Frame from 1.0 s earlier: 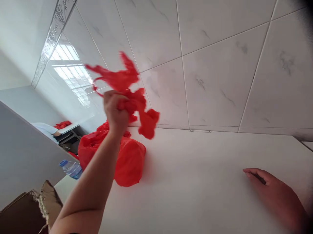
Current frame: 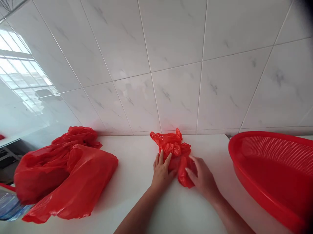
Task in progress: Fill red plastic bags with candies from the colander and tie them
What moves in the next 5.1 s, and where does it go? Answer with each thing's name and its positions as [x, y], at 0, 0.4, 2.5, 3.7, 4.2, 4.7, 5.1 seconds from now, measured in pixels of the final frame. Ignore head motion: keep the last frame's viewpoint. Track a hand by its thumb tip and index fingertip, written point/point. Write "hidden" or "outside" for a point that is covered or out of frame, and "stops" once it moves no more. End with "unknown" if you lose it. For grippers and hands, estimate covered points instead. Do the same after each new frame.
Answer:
bunch of crumpled red plastic bags: [169, 144] [171, 143] [152, 151] stops
red plastic bag with handles: [185, 170] [186, 167] [191, 174] [197, 186] [200, 196] [196, 209] [202, 203]
left hand: [174, 172]/[171, 155] [175, 166]/[170, 153] [165, 172]/[166, 160] [172, 176]/[169, 181] [154, 200]/[151, 195] [179, 198]/[193, 192] [177, 189]/[192, 184]
right hand: [191, 167]/[190, 157] [195, 166]/[193, 155] [211, 201]/[197, 193] [202, 206]/[196, 202] [245, 184]/[230, 179] [207, 216]/[204, 209] [214, 193]/[210, 186]

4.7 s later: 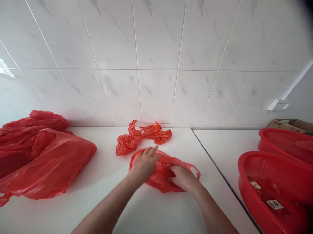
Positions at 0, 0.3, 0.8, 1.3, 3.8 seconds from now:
red plastic bag with handles: [164, 172] [168, 167] [167, 164] [164, 157] [164, 156]
left hand: [152, 165]/[163, 160] [151, 159]/[162, 155] [148, 160]/[154, 149] [146, 153]/[145, 150] [145, 152]/[143, 149]
right hand: [171, 177]/[169, 173] [176, 160]/[175, 158] [176, 160]/[176, 159] [180, 155]/[178, 149] unknown

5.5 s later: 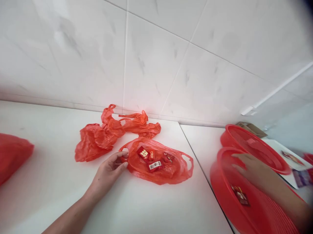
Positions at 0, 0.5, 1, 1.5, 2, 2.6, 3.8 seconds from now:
red plastic bag with handles: [156, 161] [156, 162] [158, 165] [155, 166] [151, 161] [153, 148] [151, 149]
small handful of red wrapped candies: [240, 195] [242, 182] [244, 167] [154, 165] hidden hidden hidden
left hand: [128, 163]/[128, 154] [128, 162]/[128, 154] [128, 162]/[128, 154] [127, 164]/[129, 155] [110, 121]/[110, 115] [128, 105]/[126, 101] [138, 122]/[139, 125]

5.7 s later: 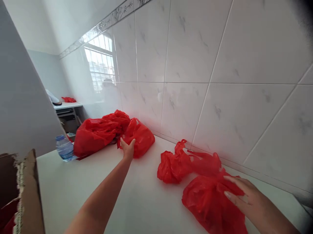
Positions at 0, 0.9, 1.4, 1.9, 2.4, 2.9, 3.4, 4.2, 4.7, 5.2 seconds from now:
red plastic bag with handles: [213, 203] [210, 224] [121, 189] [104, 165] stops
red plastic bag with handles: [231, 184] [231, 184] [231, 184] [224, 194] outside outside [239, 232] [211, 223] [214, 214] [216, 216]
left hand: [134, 140]/[122, 137] [205, 225]/[228, 221] [122, 176]/[131, 175] [162, 233]/[174, 216] outside/[214, 200] [203, 205]/[204, 201] [193, 196]/[191, 183] outside/[230, 225] [200, 190]/[199, 188] [200, 209]/[190, 183]

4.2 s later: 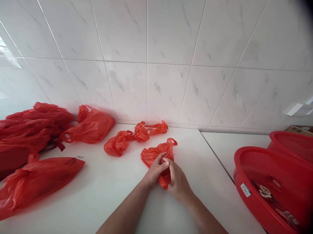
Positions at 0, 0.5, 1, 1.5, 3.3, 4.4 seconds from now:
red plastic bag with handles: [159, 159] [160, 155] [162, 155] [161, 154] [176, 174] [172, 168]
left hand: [167, 161]/[169, 155] [150, 144]/[151, 145] [151, 155]/[145, 145] [157, 143]/[155, 145] unknown
right hand: [165, 174]/[163, 160] [162, 181]/[162, 164] [176, 166]/[175, 167] [173, 170]/[167, 170] [190, 165]/[184, 167] [184, 177]/[178, 163]

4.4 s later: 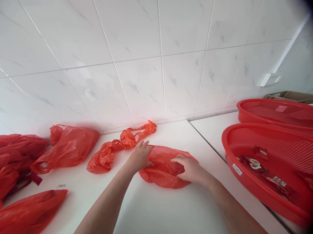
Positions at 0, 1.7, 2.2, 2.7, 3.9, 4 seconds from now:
handful of red and white wrapped candies: [257, 167] [262, 163] [257, 151] [250, 137] [162, 166] [162, 166]
left hand: [152, 163]/[155, 149] [151, 172]/[144, 154] [151, 172]/[144, 153] [151, 171]/[145, 153] [153, 175]/[147, 160] [153, 176]/[148, 161]
right hand: [179, 174]/[171, 161] [277, 171]/[268, 163] unknown

